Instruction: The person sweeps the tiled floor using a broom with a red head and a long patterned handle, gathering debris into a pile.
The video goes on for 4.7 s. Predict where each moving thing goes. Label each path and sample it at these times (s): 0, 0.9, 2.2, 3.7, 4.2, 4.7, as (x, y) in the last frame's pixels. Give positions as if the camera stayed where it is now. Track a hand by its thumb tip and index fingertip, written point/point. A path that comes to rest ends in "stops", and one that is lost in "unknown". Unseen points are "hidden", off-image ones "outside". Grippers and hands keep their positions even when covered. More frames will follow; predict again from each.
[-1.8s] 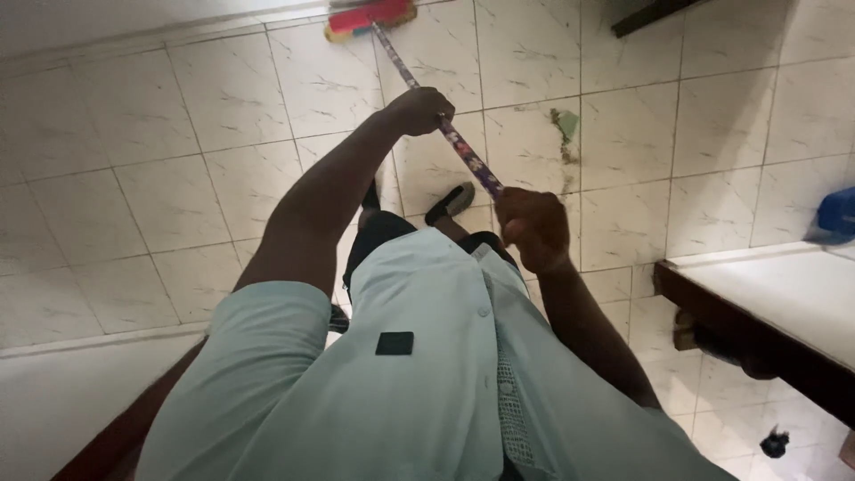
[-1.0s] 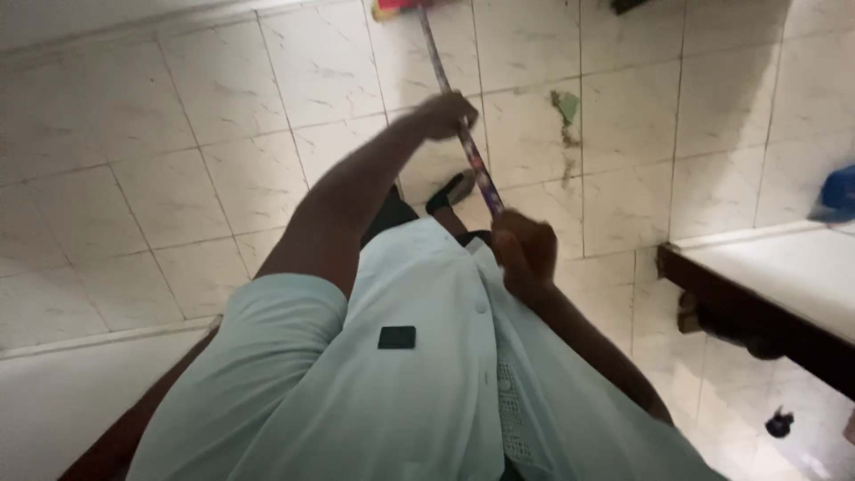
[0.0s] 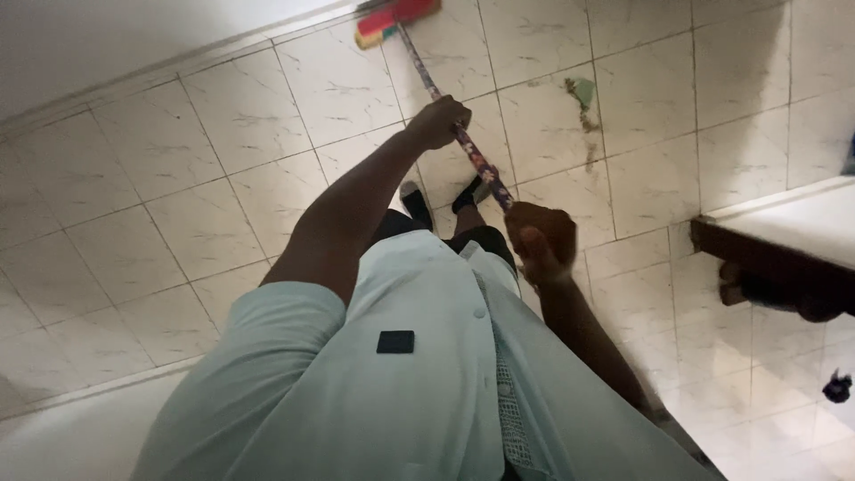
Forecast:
red broom with patterned handle: (445, 107) (437, 123) (500, 156) (517, 169) (470, 164) (512, 188)
left hand: (461, 131)/(460, 127) (462, 140)/(464, 137) (504, 169)/(506, 166) (526, 166)/(525, 165) (474, 156)/(474, 155) (521, 171)/(522, 170)
right hand: (528, 224)/(527, 250) (525, 233)/(531, 264) (659, 298)/(640, 309) (681, 268)/(696, 283) (602, 245)/(617, 261) (720, 284)/(712, 288)

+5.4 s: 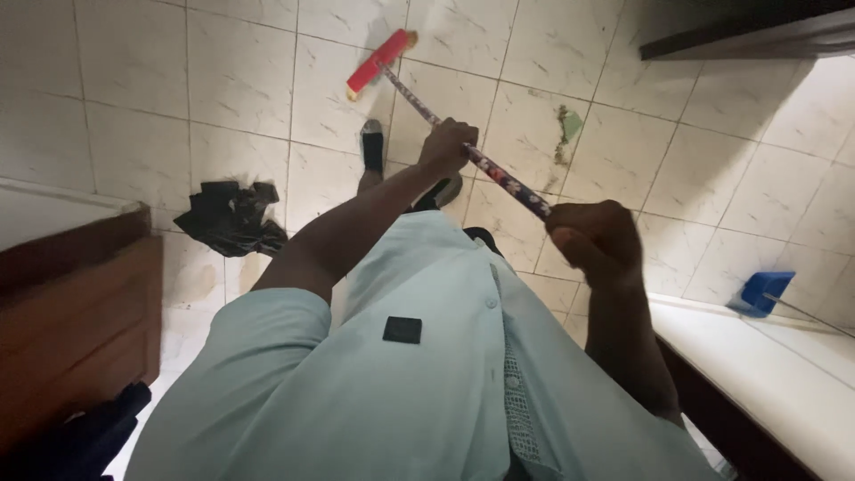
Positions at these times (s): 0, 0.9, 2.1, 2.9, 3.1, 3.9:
red broom with patterned handle: (446, 131) (493, 120) (310, 96) (27, 17) outside outside
left hand: (467, 149)/(470, 148) (502, 150)/(505, 149) (380, 105)/(379, 99) (213, 57)/(207, 36) (194, 39)/(189, 14) outside
right hand: (562, 234)/(576, 259) (567, 246)/(571, 276) (381, 241)/(430, 225) outside outside outside

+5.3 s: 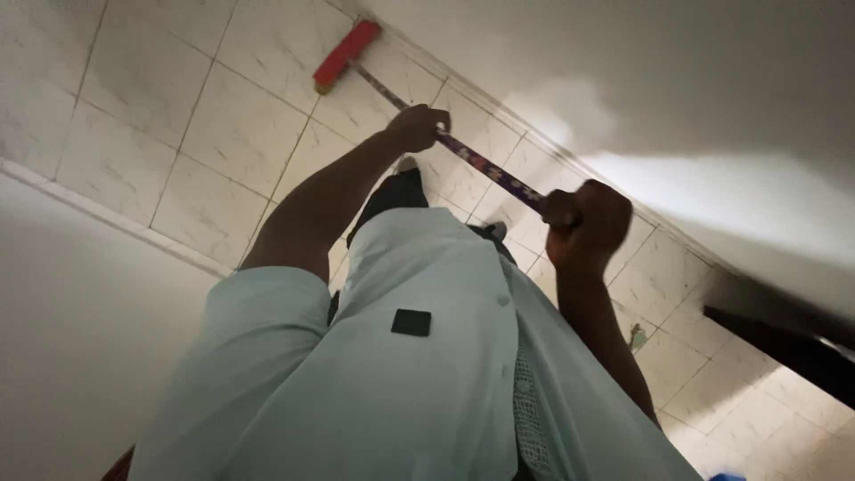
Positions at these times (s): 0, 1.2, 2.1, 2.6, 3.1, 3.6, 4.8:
red broom with patterned handle: (427, 126) (524, 193) (594, 270) (590, 280) (580, 301) (590, 303) (656, 379)
left hand: (435, 134)/(445, 130) (511, 192)/(519, 190) (563, 251)/(570, 249) (559, 266)/(568, 267) (553, 278)/(560, 277) (557, 277)/(565, 280) (627, 354)/(632, 358)
right hand: (578, 188)/(584, 224) (658, 289)/(670, 314) (769, 398)/(753, 407) (723, 424)/(719, 451) outside (708, 464)/(685, 472) outside

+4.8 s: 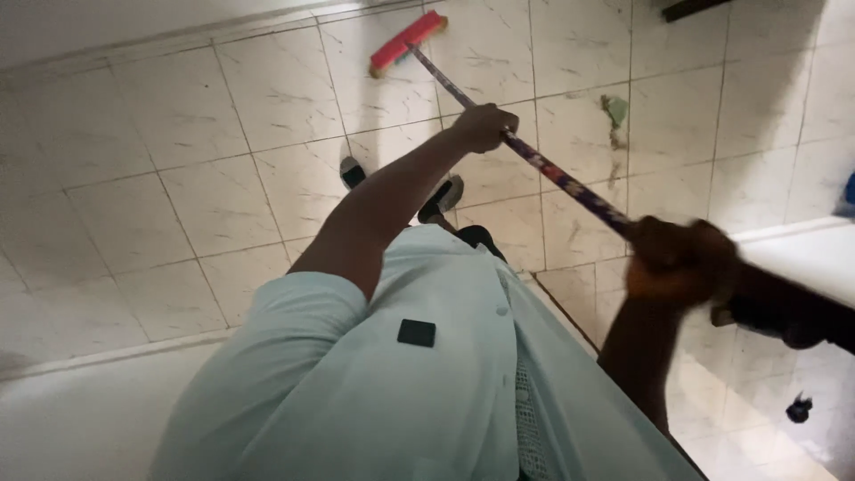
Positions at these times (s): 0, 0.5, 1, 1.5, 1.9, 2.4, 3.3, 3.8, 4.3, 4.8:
red broom with patterned handle: (492, 126) (491, 177) (555, 185) (584, 186) (589, 135) (553, 86) (494, 113) (403, 130) (358, 130) (361, 123)
left hand: (496, 130)/(505, 130) (490, 177)/(497, 173) (547, 187)/(554, 186) (542, 193)/(551, 191) (526, 167)/(537, 164) (495, 137)/(507, 135) (443, 144)/(457, 150) (390, 148)/(399, 157) (369, 149)/(375, 155) (365, 142)/(373, 148)
right hand: (718, 235)/(691, 261) (708, 294)/(683, 291) (800, 375)/(749, 358) (774, 357)/(729, 329) (745, 211)/(701, 210) (696, 94)/(636, 127) (499, 126)/(487, 155) (265, 154)/(287, 177) (121, 143)/(158, 173) (156, 112)/(190, 145)

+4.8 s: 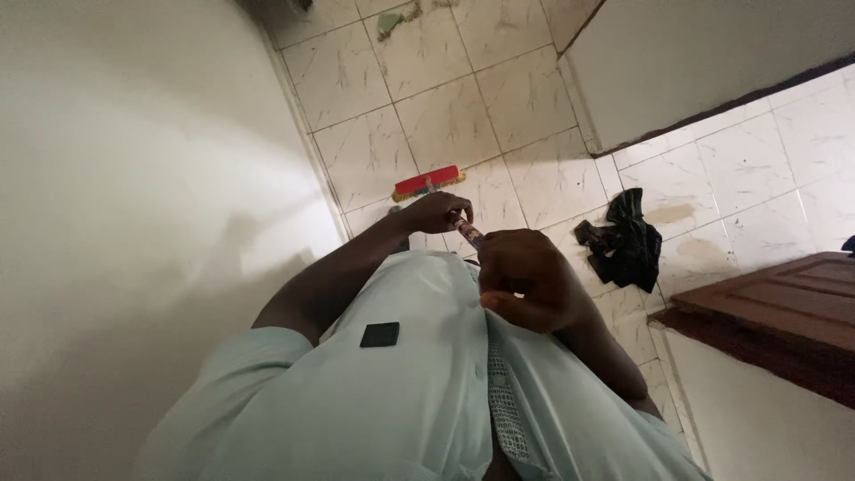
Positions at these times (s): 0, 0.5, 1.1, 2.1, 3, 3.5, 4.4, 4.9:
red broom with patterned handle: (454, 218) (441, 213) (452, 212) (450, 203) (437, 185) (423, 168) (404, 154) (390, 133)
left hand: (463, 227)/(466, 220) (451, 224)/(456, 217) (486, 255)/(498, 241) (485, 235)/(488, 232) (466, 216)/(469, 215) (450, 202)/(451, 201) (426, 189)/(429, 186) (414, 173)/(416, 169)
right hand: (484, 304)/(500, 294) (452, 308)/(458, 292) (485, 304)/(483, 295) (485, 299)/(496, 293) (464, 276)/(469, 271) (433, 255)/(442, 251) (400, 239)/(407, 236) (385, 219)/(393, 216)

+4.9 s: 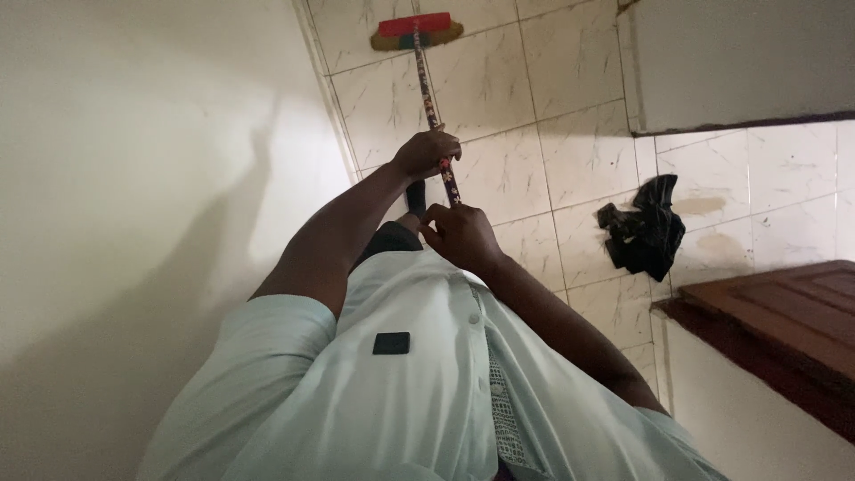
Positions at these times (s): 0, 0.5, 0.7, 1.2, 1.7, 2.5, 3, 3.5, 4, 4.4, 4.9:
red broom with patterned handle: (433, 120) (419, 79) (415, 63) (411, 44) (414, 12) outside outside outside outside outside outside
left hand: (450, 161)/(453, 157) (436, 128)/(440, 125) (439, 118)/(439, 115) (427, 104)/(432, 103) (425, 63)/(443, 54) (512, 51)/(532, 47) (511, 39)/(523, 32) (569, 6)/(562, 5) (568, 43)/(564, 43) outside outside
right hand: (422, 228)/(430, 225) (397, 184)/(408, 184) (394, 171)/(402, 172) (390, 155)/(397, 156) (384, 111)/(395, 107) (505, 119)/(512, 117) (513, 90)/(517, 87) (569, 66)/(575, 65) (585, 86)/(590, 86) outside outside

